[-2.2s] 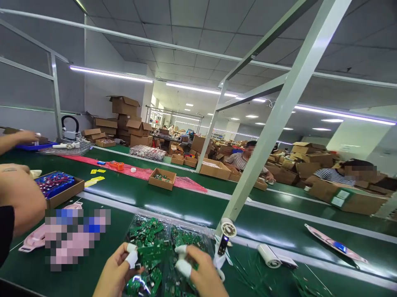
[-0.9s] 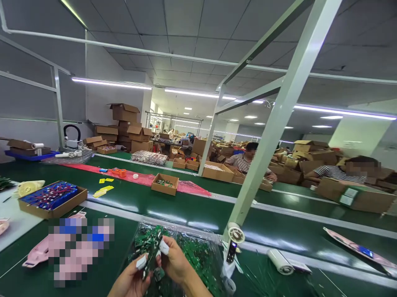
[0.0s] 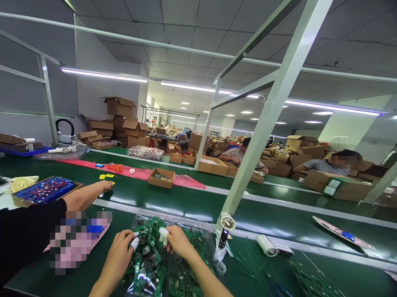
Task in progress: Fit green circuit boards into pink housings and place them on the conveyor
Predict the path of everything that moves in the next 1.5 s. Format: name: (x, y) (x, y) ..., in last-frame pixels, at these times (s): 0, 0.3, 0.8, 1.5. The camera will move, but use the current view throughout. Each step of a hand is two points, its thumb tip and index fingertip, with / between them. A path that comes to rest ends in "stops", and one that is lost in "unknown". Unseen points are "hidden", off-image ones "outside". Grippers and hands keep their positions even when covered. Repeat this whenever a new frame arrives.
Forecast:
green circuit board strip: hidden hidden (184, 239) (172, 244)
left hand: (130, 245)/(136, 239) (152, 253)/(160, 244) (177, 243)/(177, 235) (169, 247)/(167, 256)
right hand: (161, 228)/(164, 238) (188, 252)/(187, 244) (198, 249)/(188, 240) (175, 245)/(179, 254)

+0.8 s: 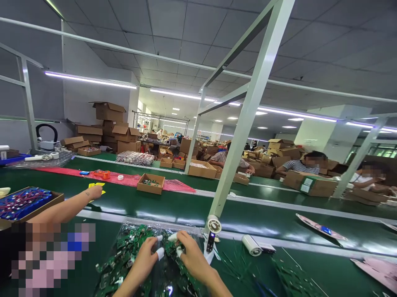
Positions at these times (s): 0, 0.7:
green circuit board strip: (170, 246) (157, 252)
left hand: (163, 251)/(164, 243) (153, 256)/(151, 266)
right hand: (184, 256)/(174, 247) (160, 253)/(164, 262)

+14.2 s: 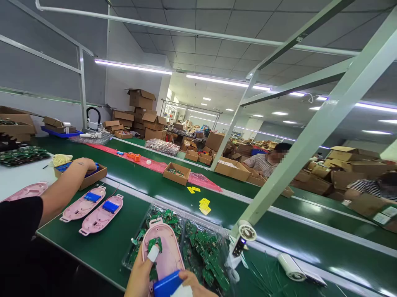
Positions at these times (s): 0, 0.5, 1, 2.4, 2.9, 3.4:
pink housing with blue battery: (164, 262) (167, 262) (165, 259) (165, 185) (171, 185) (171, 185)
small green circuit board: (154, 245) (159, 252) (161, 253) hidden hidden hidden
left hand: (154, 241)/(152, 234) (160, 248)/(162, 241) (159, 250)/(164, 242) (163, 172)/(162, 172) (107, 223)/(109, 217) (104, 222)/(102, 217)

